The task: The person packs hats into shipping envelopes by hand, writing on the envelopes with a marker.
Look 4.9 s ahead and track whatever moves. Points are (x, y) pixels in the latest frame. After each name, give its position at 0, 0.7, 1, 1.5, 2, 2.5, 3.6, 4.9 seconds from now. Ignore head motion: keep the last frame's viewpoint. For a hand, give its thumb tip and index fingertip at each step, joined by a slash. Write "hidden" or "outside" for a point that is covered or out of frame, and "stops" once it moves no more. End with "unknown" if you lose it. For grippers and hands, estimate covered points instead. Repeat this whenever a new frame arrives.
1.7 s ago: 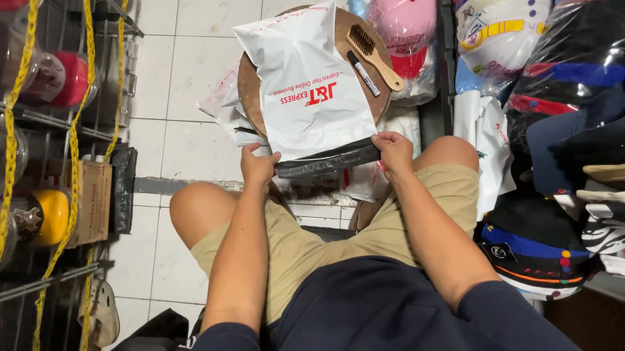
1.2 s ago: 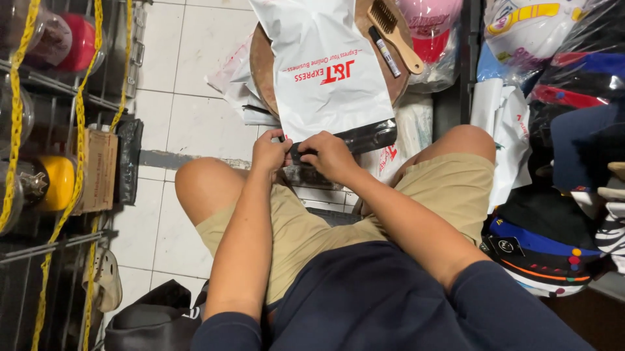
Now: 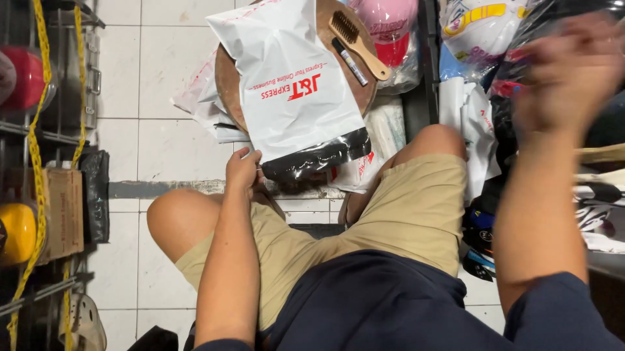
white J&T Express shipping envelope: (291, 86) (287, 79) (286, 83) (290, 79) (286, 74) (285, 74) (267, 64) (281, 65)
black and white marker: (350, 61) (350, 61) (350, 61) (350, 61) (350, 61) (350, 61) (350, 61) (324, 123)
left hand: (256, 153)/(249, 149) (242, 155)/(223, 141) (257, 155)/(255, 132) (255, 151)/(263, 140) (255, 140)/(255, 131) (248, 121)/(249, 131) (259, 119)/(248, 102) (311, 140)/(304, 111)
right hand: (571, 39)/(578, 26) (388, 108)/(387, 102) (362, 125)/(352, 102) (360, 117)/(355, 115) (346, 108)/(346, 103) (349, 97)/(353, 108) (292, 132)/(300, 90) (311, 126)/(309, 124)

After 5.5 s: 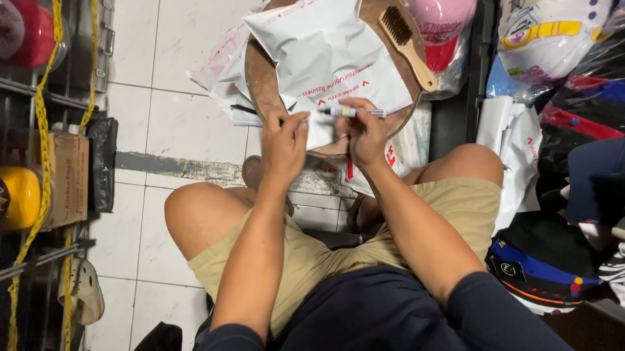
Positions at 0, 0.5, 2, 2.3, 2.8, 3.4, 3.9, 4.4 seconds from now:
black and white marker: (353, 112) (336, 126) (337, 130) (338, 129) (344, 131) (346, 131) (347, 130) (352, 129)
left hand: (305, 125)/(309, 115) (312, 152)/(296, 114) stops
right hand: (360, 109)/(342, 103) (323, 136)/(318, 128) (327, 135)/(322, 132) (325, 132)/(322, 129) (330, 136)/(332, 131) (332, 133)/(333, 128) (333, 132)/(337, 131) (337, 130)/(339, 129)

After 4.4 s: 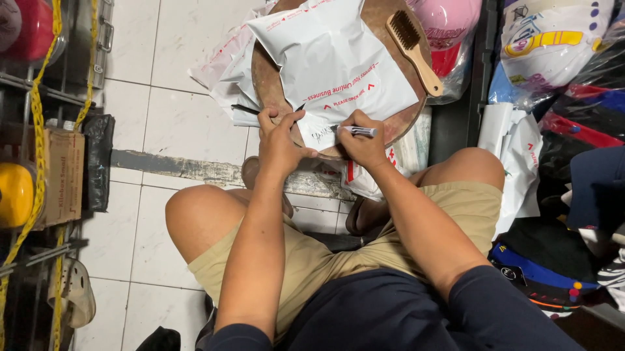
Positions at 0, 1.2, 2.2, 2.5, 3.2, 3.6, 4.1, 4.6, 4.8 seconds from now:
white J&T Express shipping envelope: (328, 68) (329, 71) (340, 61) (340, 61) (316, 63) (320, 70) (319, 68) (300, 84) (303, 88)
black and white marker: (356, 130) (342, 146) (346, 135) (344, 144) (521, 100) (448, 116) hidden hidden hidden
left hand: (320, 156)/(302, 116) (319, 154)/(301, 114) (343, 161)/(320, 117) (344, 166)/(321, 116) (281, 127)/(259, 113) (296, 128)/(274, 117) (291, 123)/(281, 127) (274, 122)/(266, 106) (282, 120)/(277, 106)
right hand: (342, 131)/(344, 130) (329, 147)/(332, 147) (335, 143)/(333, 135) (333, 155)/(335, 149) (519, 107)/(527, 95) (474, 123)/(463, 98) (465, 117)/(464, 111) (460, 133)/(461, 128) (457, 132)/(458, 128)

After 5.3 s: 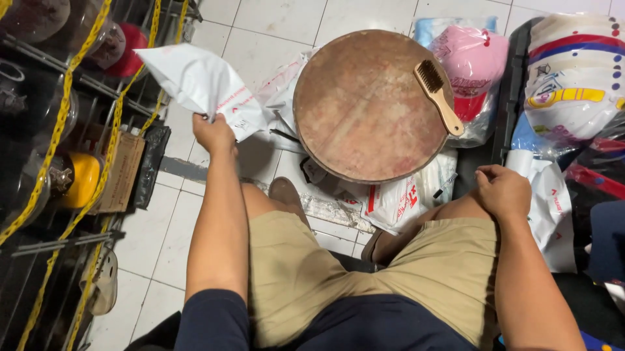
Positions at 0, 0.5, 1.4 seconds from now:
white J&T Express shipping envelope: (203, 88) (287, 71) (287, 71)
left hand: (219, 121)/(210, 108) (277, 126)/(271, 121) (355, 217)/(354, 177)
right hand: (481, 175)/(482, 174) (474, 172)/(476, 168) (449, 203)/(450, 198)

